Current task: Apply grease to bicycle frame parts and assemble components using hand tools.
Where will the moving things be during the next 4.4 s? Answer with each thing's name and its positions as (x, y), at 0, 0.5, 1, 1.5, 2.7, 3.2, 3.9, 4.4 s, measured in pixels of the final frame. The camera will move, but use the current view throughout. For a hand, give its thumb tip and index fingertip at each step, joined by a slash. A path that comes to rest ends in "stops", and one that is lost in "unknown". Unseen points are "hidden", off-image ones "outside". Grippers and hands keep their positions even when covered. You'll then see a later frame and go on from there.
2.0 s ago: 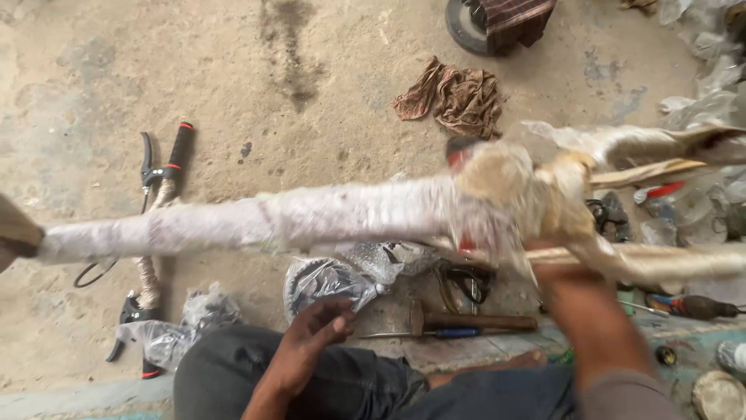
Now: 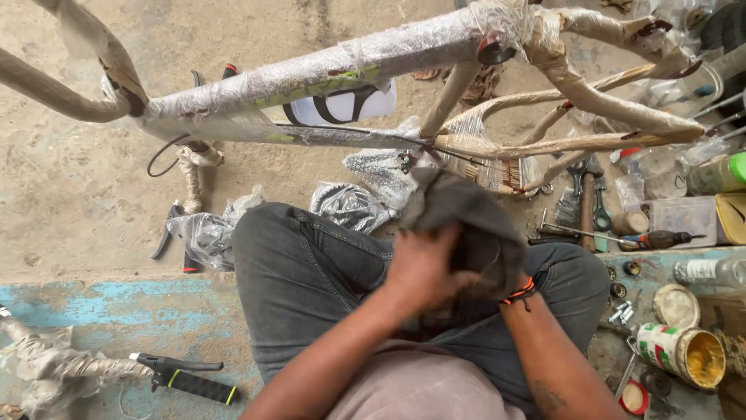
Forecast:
dark grey rag: (469, 233) (426, 241) (421, 195) (417, 239) (262, 186) stops
small metal bearing cup: hidden hidden hidden hidden (604, 295) (604, 295) (597, 304) (629, 306)
left hand: (472, 279)/(454, 220) (409, 218)/(407, 203) (393, 186)/(417, 193) (406, 207)/(411, 208) (360, 217)/(347, 185) (356, 218)/(340, 195) (360, 213)/(342, 193) (359, 210)/(342, 191)
right hand: (448, 243)/(439, 213) (425, 255)/(419, 245) (414, 256)/(404, 208) (416, 259)/(411, 231) (493, 215)/(493, 210) (675, 303)/(686, 300) (591, 305)/(603, 298) (613, 296)/(625, 295)

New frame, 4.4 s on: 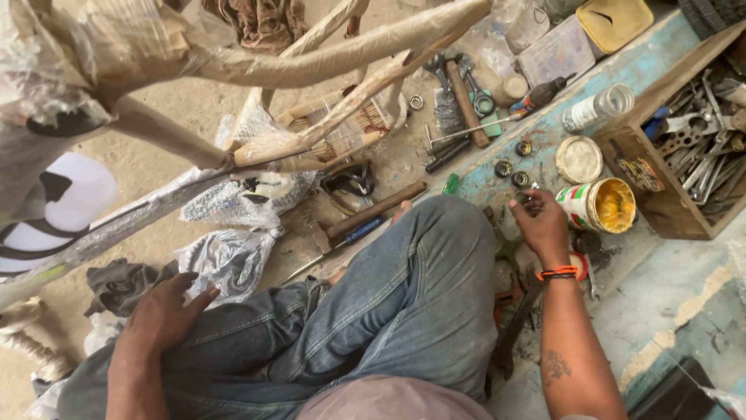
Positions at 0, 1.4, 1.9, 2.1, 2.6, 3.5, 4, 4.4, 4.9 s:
wrapped bicycle frame: (128, 117) (128, 117) (128, 117) (128, 117) (128, 117) (156, 153) (148, 166) (135, 172) (141, 168)
small metal bearing cup: (532, 203) hidden hidden (510, 221) (324, 293) (302, 298) (127, 207) (40, 200) (34, 195)
black metal bracket with bolt: hidden hidden (485, 109) (405, 196) (92, 312) outside outside outside outside
left hand: (213, 290)/(188, 275) (249, 349)/(227, 333) (252, 358)/(233, 337) (322, 353)/(308, 304) (130, 315)/(118, 286) (70, 180)/(59, 126) outside/(22, 126) outside/(0, 134) outside/(5, 140)
right hand: (512, 204)/(524, 193) (446, 116)/(450, 115) (520, 129)/(526, 124) (474, 228)/(477, 220) (320, 296)/(315, 280) (305, 294)/(294, 289) (108, 238)/(97, 188) (3, 229)/(4, 195) (13, 224)/(2, 202)

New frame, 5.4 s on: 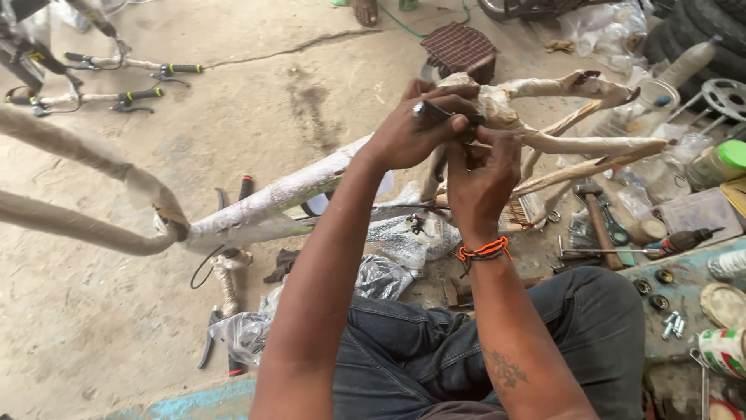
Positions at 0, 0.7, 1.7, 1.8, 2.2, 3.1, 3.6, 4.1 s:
wrapped bicycle frame: (425, 157) (423, 154) (427, 150) (426, 155) (428, 149) (406, 152) (408, 148) (415, 142)
left hand: (466, 123)/(472, 115) (466, 122)/(473, 116) (466, 124)/(473, 114) (465, 123)/(472, 114) (459, 116)/(464, 111) (456, 119)/(454, 117) (453, 117)/(456, 113) (451, 115)/(456, 113)
right hand: (453, 138)/(477, 133) (451, 142)/(473, 130) (454, 139)/(477, 132) (452, 137)/(477, 133) (453, 135)/(473, 131) (443, 143)/(463, 132) (444, 146)/(464, 132) (442, 141)/(458, 130)

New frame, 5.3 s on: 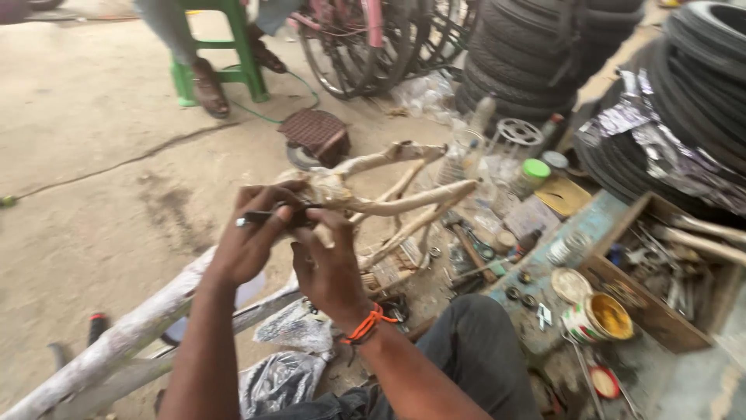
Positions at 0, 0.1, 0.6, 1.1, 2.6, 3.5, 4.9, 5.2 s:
large dark double-ended spanner: hidden hidden hidden hidden hidden hidden outside (606, 339)
right hand: (299, 237)/(300, 222) (299, 237)/(312, 220) (297, 239)/(298, 223) (302, 236)/(315, 221) (304, 236)/(312, 214) (301, 246)/(304, 236) outside (584, 338)/(579, 337)

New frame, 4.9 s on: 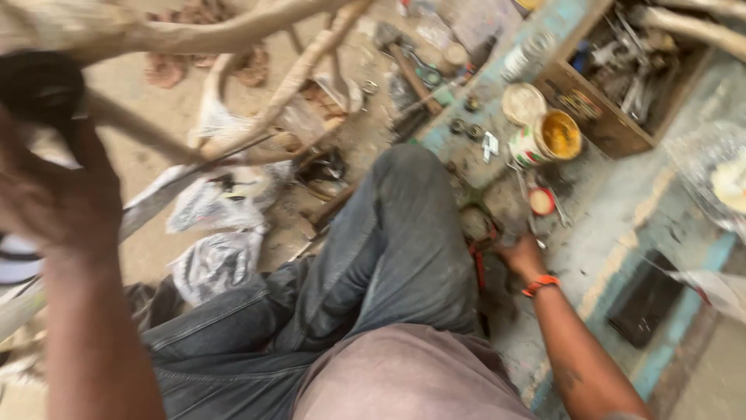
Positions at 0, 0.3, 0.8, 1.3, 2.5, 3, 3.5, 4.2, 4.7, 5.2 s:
wrapped bicycle frame: hidden (71, 126) (16, 154) (23, 151) (19, 152) (14, 153) (44, 148) (33, 145) (29, 150) (45, 129)
small metal bearing cup: hidden hidden (66, 108) hidden (106, 96) hidden hidden (56, 90) hidden hidden
black metal bracket with bolt: hidden (43, 74) (13, 78) (26, 84) (22, 63) (17, 61) (33, 58) (27, 61) (39, 99) (51, 66)
large dark double-ended spanner: (504, 262) (536, 161) (170, 144) (169, 117) (135, 169) (173, 120) (123, 38) (183, 174) (208, 204) (136, 146)
right hand: (494, 244)/(519, 236) (519, 164)/(515, 162) (167, 137)/(163, 147) (141, 111)/(142, 107) (124, 140)/(122, 156) (144, 111)/(147, 105) (105, 41)/(148, 27) (171, 137)/(168, 154) (199, 223)/(215, 222) (133, 145)/(131, 168)

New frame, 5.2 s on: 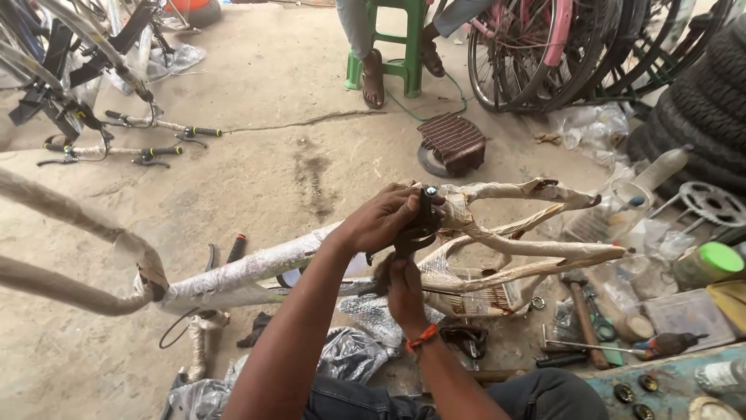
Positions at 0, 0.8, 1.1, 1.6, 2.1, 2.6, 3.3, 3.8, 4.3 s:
wrapped bicycle frame: (396, 239) (405, 235) (406, 235) (407, 234) (409, 231) (406, 230) (409, 232) stops
large dark double-ended spanner: (399, 259) (369, 270) (369, 269) (369, 281) (379, 276) hidden hidden hidden hidden
left hand: (419, 201)/(439, 207) (431, 209)/(429, 226) (433, 209)/(434, 227) (432, 208)/(436, 226) (431, 212)/(447, 222) (434, 212)/(431, 220) (438, 214)/(438, 217) (450, 262)/(433, 204) (446, 254)/(435, 200)
right hand: (399, 259)/(384, 268) (382, 269)/(361, 274) (379, 274)/(358, 279) (389, 267)/(368, 278) (400, 256)/(381, 273) (395, 260)/(383, 273) (396, 263)/(388, 264) (412, 267)/(406, 258) (422, 263)/(415, 263)

